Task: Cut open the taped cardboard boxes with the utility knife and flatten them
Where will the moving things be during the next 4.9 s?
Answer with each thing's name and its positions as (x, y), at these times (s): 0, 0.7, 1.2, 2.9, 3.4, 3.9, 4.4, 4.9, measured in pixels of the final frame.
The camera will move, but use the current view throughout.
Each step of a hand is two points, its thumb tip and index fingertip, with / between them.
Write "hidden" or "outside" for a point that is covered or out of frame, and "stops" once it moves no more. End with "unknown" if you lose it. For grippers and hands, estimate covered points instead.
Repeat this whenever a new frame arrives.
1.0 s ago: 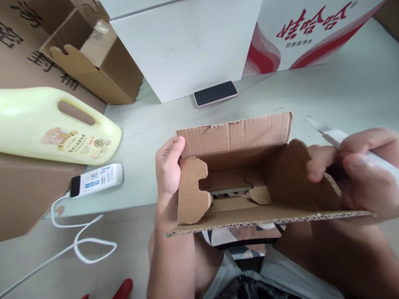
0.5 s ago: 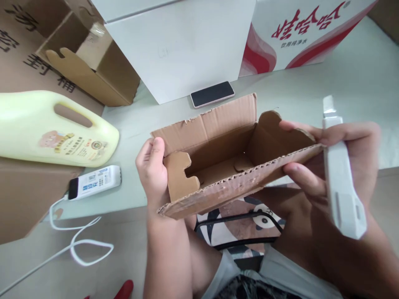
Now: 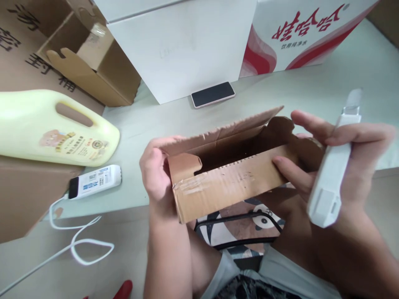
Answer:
white utility knife: (334, 166) (344, 165) hidden hidden hidden (395, 191) (329, 153) (337, 153)
small brown cardboard box: (234, 166) (247, 186) (237, 174) (247, 187) (257, 209) (269, 210) (258, 210) (265, 210)
left hand: (157, 142)/(176, 148) (205, 201)/(202, 187) (193, 152)/(185, 146) (202, 179)/(203, 142) (209, 207)/(224, 173) (215, 247)/(245, 189) outside/(267, 208) (228, 280)/(263, 283)
right hand: (271, 160)/(321, 146) (296, 146)/(332, 147) unknown

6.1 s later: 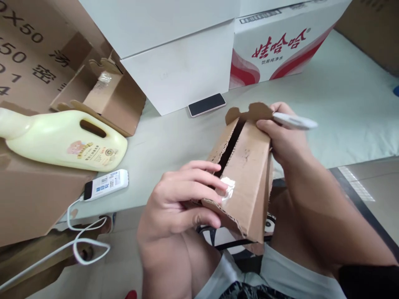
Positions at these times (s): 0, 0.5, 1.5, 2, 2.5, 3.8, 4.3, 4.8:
white utility knife: (293, 121) (300, 122) (278, 128) (268, 130) (288, 127) (254, 135) (263, 128) (267, 130)
small brown cardboard box: (240, 170) (246, 154) (233, 157) (229, 166) (212, 135) (199, 141) (202, 134) (202, 137)
left hand: (231, 238)/(224, 213) (234, 210)/(229, 206) (213, 168)/(212, 154) (205, 160)/(209, 155) (194, 152)/(187, 143) (200, 174)/(197, 154) (177, 146)/(181, 144) (177, 154)/(182, 149)
right hand: (257, 124)/(268, 118) (267, 109)/(287, 106) (257, 123)/(270, 119) (248, 127)/(259, 123) (261, 121)/(277, 116) (236, 145)/(247, 132) (243, 128)/(259, 125) (247, 126)/(258, 127)

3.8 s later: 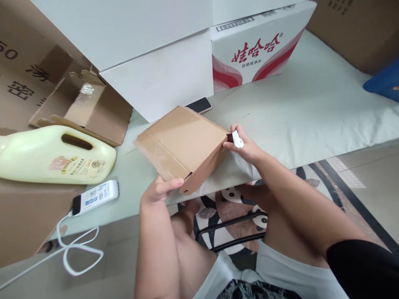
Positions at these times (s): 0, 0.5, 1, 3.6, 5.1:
white utility knife: (237, 138) (245, 131) (249, 132) (263, 129) (391, 15)
small brown cardboard box: (184, 148) (187, 140) (188, 143) (212, 162) (291, 44)
left hand: (185, 181)/(184, 161) (161, 155)/(167, 152) (163, 163)/(168, 157) (177, 155)/(177, 151) (169, 146)/(175, 149)
right hand: (220, 149)/(231, 135) (226, 132)/(242, 127) (230, 129)/(242, 130) (237, 127)/(246, 130) (359, 34)/(351, 25)

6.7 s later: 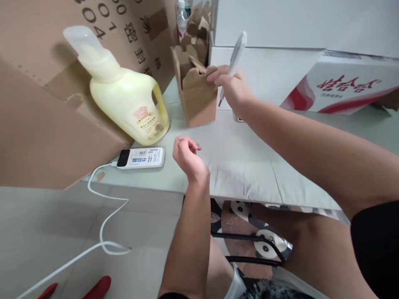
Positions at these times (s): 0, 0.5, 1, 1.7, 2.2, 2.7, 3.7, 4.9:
white utility knife: (234, 60) outside outside outside (332, 164) outside (384, 162) (363, 167)
small brown cardboard box: (196, 90) (338, 150) (349, 140) (323, 153) (280, 139) (370, 141) (350, 154) (353, 154)
right hand: (216, 85)/(209, 84) (342, 189)/(329, 199) (347, 193)/(326, 183) (348, 194)/(339, 193) (319, 166)/(306, 165) (379, 166)/(347, 154) (330, 142)/(326, 145) (317, 153)/(329, 153)

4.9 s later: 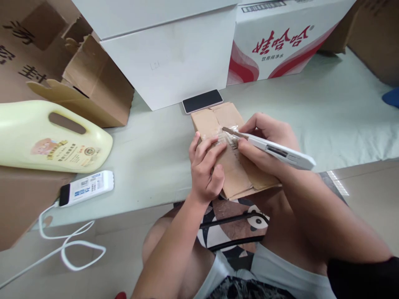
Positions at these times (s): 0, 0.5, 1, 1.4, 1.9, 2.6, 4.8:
white utility knife: (274, 149) (301, 150) (270, 136) (263, 134) (253, 141) (251, 140) (280, 129)
small brown cardboard box: (232, 153) (233, 152) (199, 128) (203, 123) (211, 122) (211, 118) (208, 170)
right hand: (236, 143)/(244, 141) (249, 150)/(256, 156) (247, 126)/(252, 126) (245, 133)/(250, 128) (231, 142)/(243, 132) (229, 142)/(250, 132) (259, 129)/(265, 124)

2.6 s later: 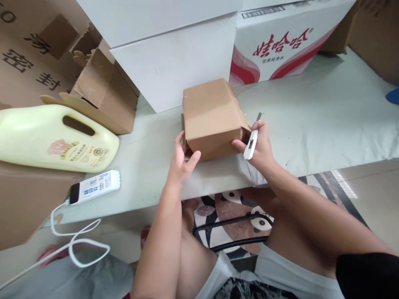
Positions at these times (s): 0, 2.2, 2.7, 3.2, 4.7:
white utility knife: (252, 140) (280, 128) (287, 130) (293, 131) hidden
small brown cardboard box: (213, 119) (210, 169) (221, 172) (232, 175) outside
right hand: (231, 142)/(251, 132) (260, 129)/(266, 124) unknown

